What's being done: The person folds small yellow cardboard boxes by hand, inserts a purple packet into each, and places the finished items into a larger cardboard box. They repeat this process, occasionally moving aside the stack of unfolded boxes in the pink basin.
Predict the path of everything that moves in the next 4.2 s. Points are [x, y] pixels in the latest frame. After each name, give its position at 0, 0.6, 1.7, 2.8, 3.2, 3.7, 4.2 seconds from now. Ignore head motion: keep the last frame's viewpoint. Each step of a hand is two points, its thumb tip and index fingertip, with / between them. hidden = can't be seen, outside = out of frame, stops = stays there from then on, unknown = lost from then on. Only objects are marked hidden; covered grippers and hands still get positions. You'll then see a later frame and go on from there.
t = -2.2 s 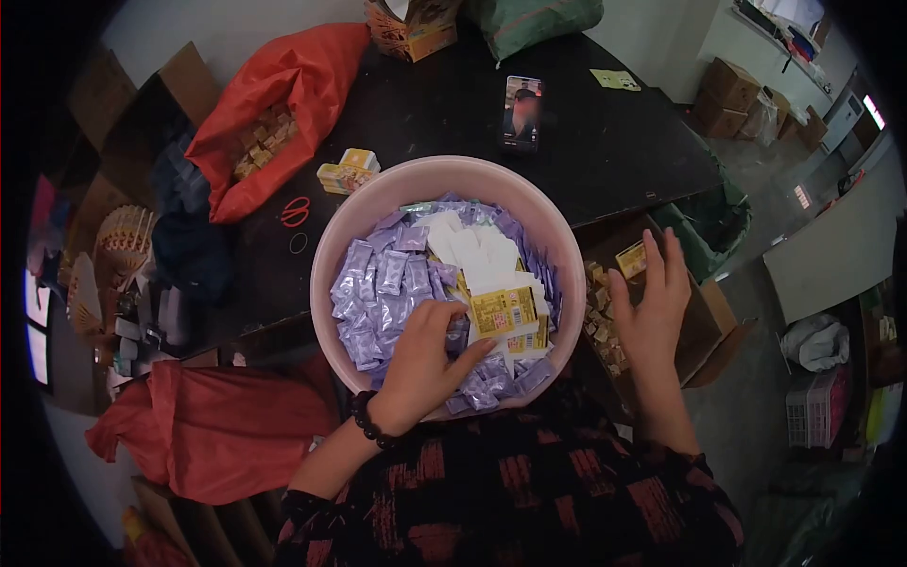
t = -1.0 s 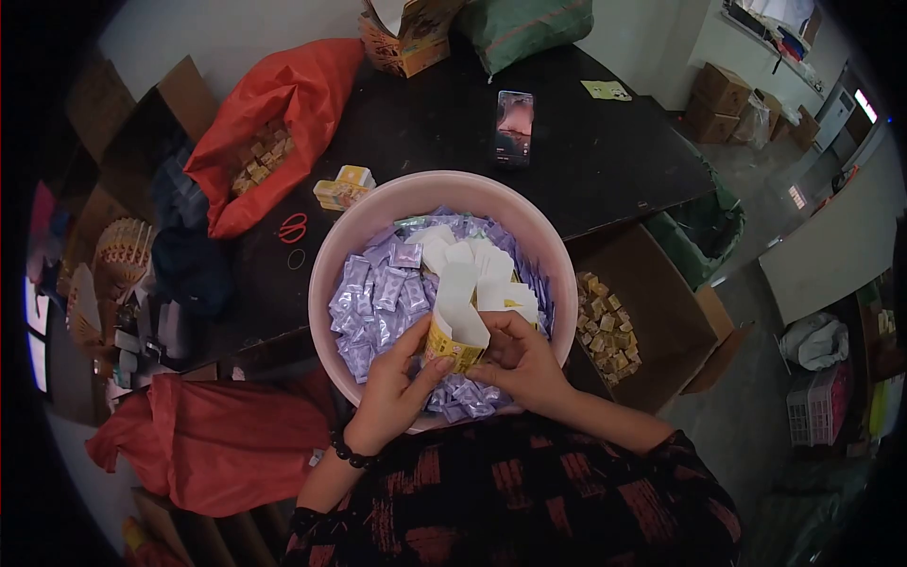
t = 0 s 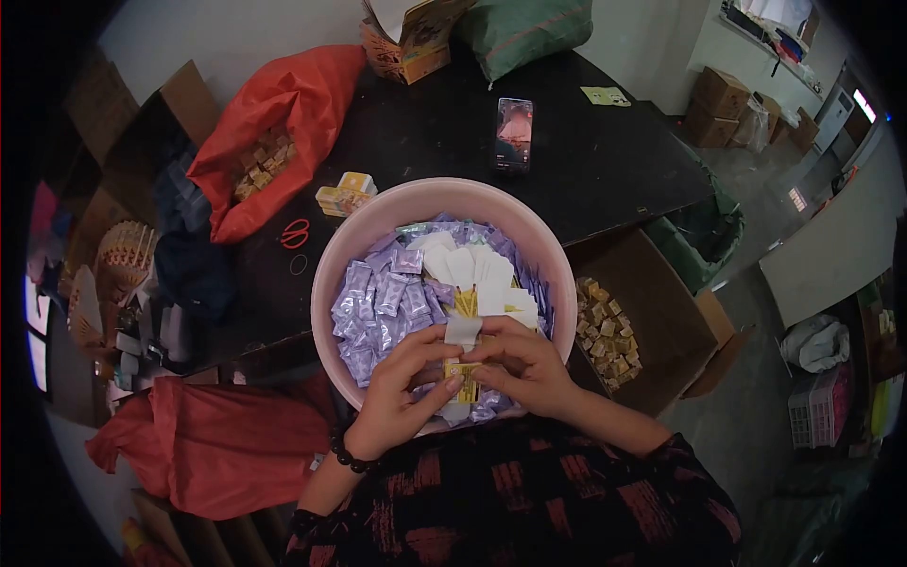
small yellow cardboard box: [462, 369] [462, 366] [443, 360] [441, 354] [428, 349] [446, 383] [454, 372]
purple packet: hidden hidden hidden [473, 352] [456, 341] hidden hidden
left hand: [457, 381]/[458, 349] [460, 383]/[455, 337] [435, 365]/[437, 331] [443, 371]/[435, 330] [428, 356]/[422, 327] [440, 371]/[458, 342] [436, 371]/[457, 333]
right hand: [478, 377]/[470, 359] [479, 358]/[478, 344] [542, 301]/[537, 284] [486, 358]/[482, 352] [493, 355]/[482, 349] [456, 405]/[453, 388] [463, 391]/[461, 364]

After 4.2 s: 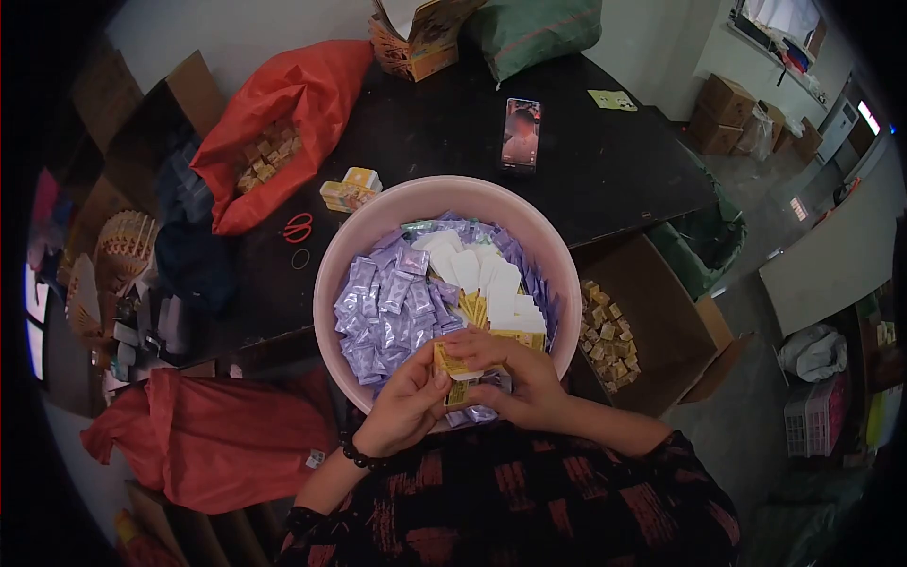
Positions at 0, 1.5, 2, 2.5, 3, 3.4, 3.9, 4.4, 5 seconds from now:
small yellow cardboard box: [519, 339] [454, 314] [465, 338] [458, 364] [495, 365] [468, 378] [367, 321] [381, 320] [384, 321]
left hand: [442, 371]/[463, 333] [441, 315]/[430, 294] [458, 362]/[448, 304] [449, 383]/[446, 350] [461, 382]/[439, 331] [456, 379]/[461, 353] [357, 322]/[349, 299] [380, 329]/[371, 301] unknown
right hand: [468, 391]/[467, 363] [538, 336]/[541, 306] [476, 352]/[490, 315] [468, 377]/[461, 352] [482, 367]/[481, 346] [478, 372]/[473, 363] [472, 421]/[452, 399] [464, 413]/[450, 385] [462, 407]/[462, 394]

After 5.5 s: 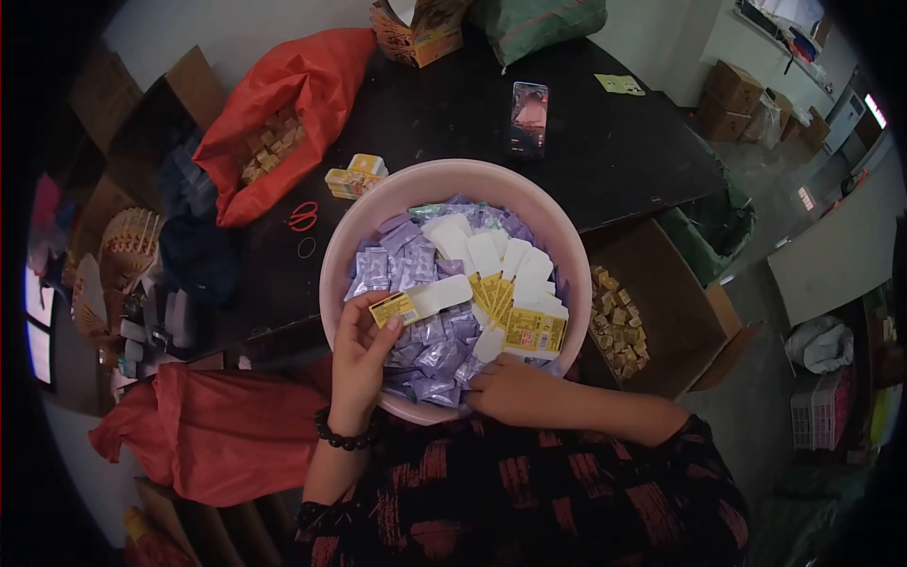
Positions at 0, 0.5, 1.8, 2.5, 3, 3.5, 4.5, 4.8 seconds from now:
small yellow cardboard box: [395, 309] [445, 334] [466, 356] [629, 292] hidden hidden hidden hidden
small yellow cardboard box: [534, 332] hidden hidden [511, 311] [462, 314] [458, 327] [463, 352] [460, 355]
left hand: [396, 320]/[387, 294] [446, 351]/[437, 316] [462, 360]/[472, 321] [506, 316]/[483, 276] [450, 316]/[444, 280] [467, 348]/[443, 288] [466, 361]/[444, 320] [470, 369]/[447, 324]
right hand: [487, 408]/[482, 404] [490, 353]/[471, 338] [486, 362]/[474, 336] [619, 298]/[637, 261] [491, 340]/[483, 319] [479, 356]/[484, 299] [488, 350]/[489, 334] [477, 350]/[474, 330]

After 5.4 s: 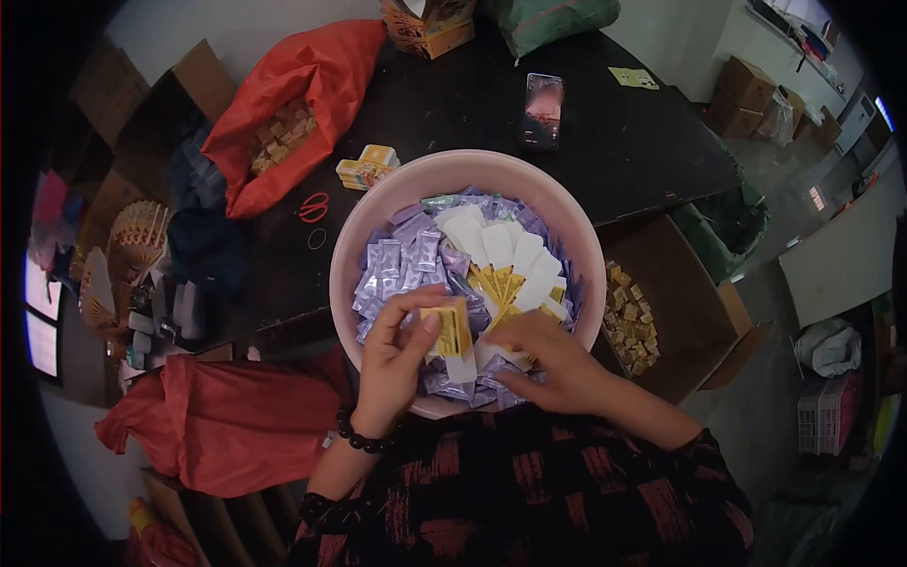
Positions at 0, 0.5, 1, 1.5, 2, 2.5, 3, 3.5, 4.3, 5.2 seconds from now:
small yellow cardboard box: [448, 330] [420, 313] [469, 322] [482, 360] [477, 354] [489, 350] [491, 361] hidden hidden hidden
small yellow cardboard box: hidden hidden hidden hidden hidden hidden hidden [508, 316] [485, 323] [485, 352]
purple packet: hidden hidden [500, 336] [487, 377] hidden hidden hidden hidden hidden hidden
left hand: [448, 330]/[446, 310] [412, 306]/[418, 282] [461, 340]/[457, 310] [460, 341]/[485, 324] [468, 348]/[482, 319] [478, 361]/[481, 306] [478, 345]/[493, 315] [497, 317]/[484, 292] [479, 338]/[461, 278] [478, 360]/[461, 310]
right hand: [503, 373]/[490, 348] [519, 384]/[504, 376] [515, 335]/[505, 325] [503, 379]/[495, 367] [483, 389]/[487, 367] [495, 369]/[497, 342] [487, 389]/[484, 337] [629, 292]/[645, 262] [494, 347]/[503, 296] [494, 340]/[493, 323]

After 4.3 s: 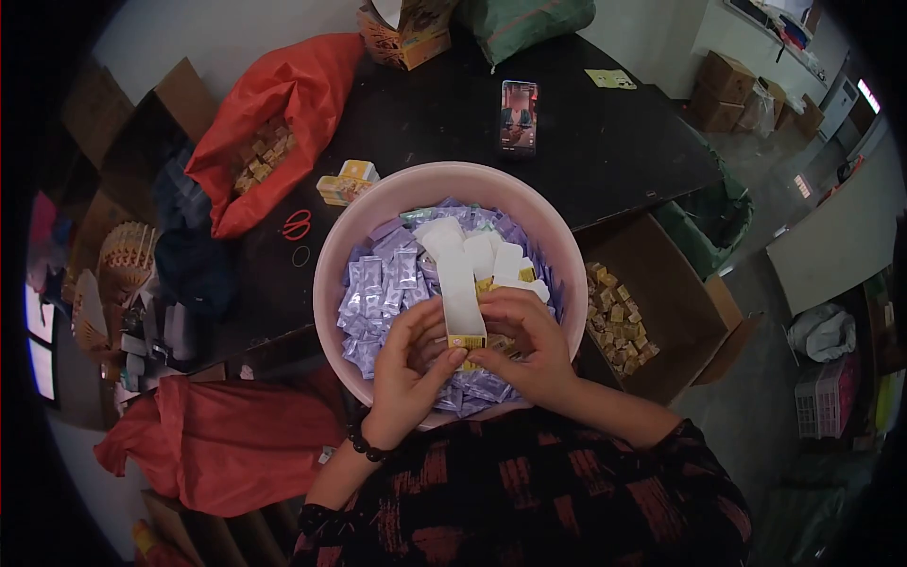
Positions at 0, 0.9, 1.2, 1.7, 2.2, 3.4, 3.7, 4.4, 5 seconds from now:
small yellow cardboard box: [465, 335] [466, 363] [451, 374] [326, 322] [315, 314] [403, 328] [440, 358] [452, 364] [460, 372]
purple packet: hidden hidden hidden hidden hidden [426, 320] [430, 359] hidden hidden
left hand: [459, 350]/[439, 292] [460, 371]/[440, 323] [446, 366]/[446, 335] [318, 328]/[303, 290] [303, 325]/[292, 302] [410, 349]/[394, 312] [412, 350]/[438, 327] [432, 362]/[453, 326] [438, 356]/[465, 333]
right hand: [475, 358]/[481, 308] [474, 351]/[472, 335] [467, 367]/[456, 353] [425, 330]/[409, 315] [424, 316]/[413, 304] [470, 342]/[446, 320] [466, 367]/[438, 349] [456, 371]/[460, 350] [462, 394]/[446, 344]

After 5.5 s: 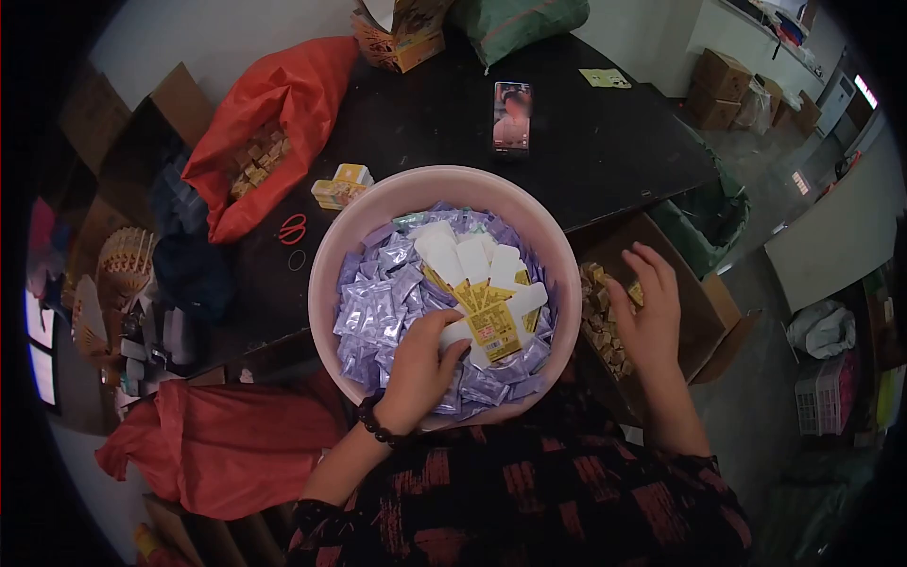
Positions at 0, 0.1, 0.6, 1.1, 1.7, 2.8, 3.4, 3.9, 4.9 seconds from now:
small yellow cardboard box: [493, 332] [492, 335] [455, 328] [451, 350] [445, 375] [392, 374] [332, 335] [338, 330] [401, 350]
left hand: [463, 343]/[455, 318] [454, 339]/[448, 320] [427, 342]/[417, 311] [446, 371]/[434, 323] [448, 386]/[446, 347] [400, 372]/[396, 343] [332, 338]/[331, 307] [341, 337]/[331, 308] [415, 369]/[396, 333]
right hand: [620, 283]/[636, 247] [586, 303]/[597, 267] [479, 348]/[474, 333] [459, 373]/[465, 308] [465, 379]/[456, 351] [445, 356]/[431, 342] [448, 346]/[413, 320] [465, 327]/[447, 312] [473, 353]/[449, 335]

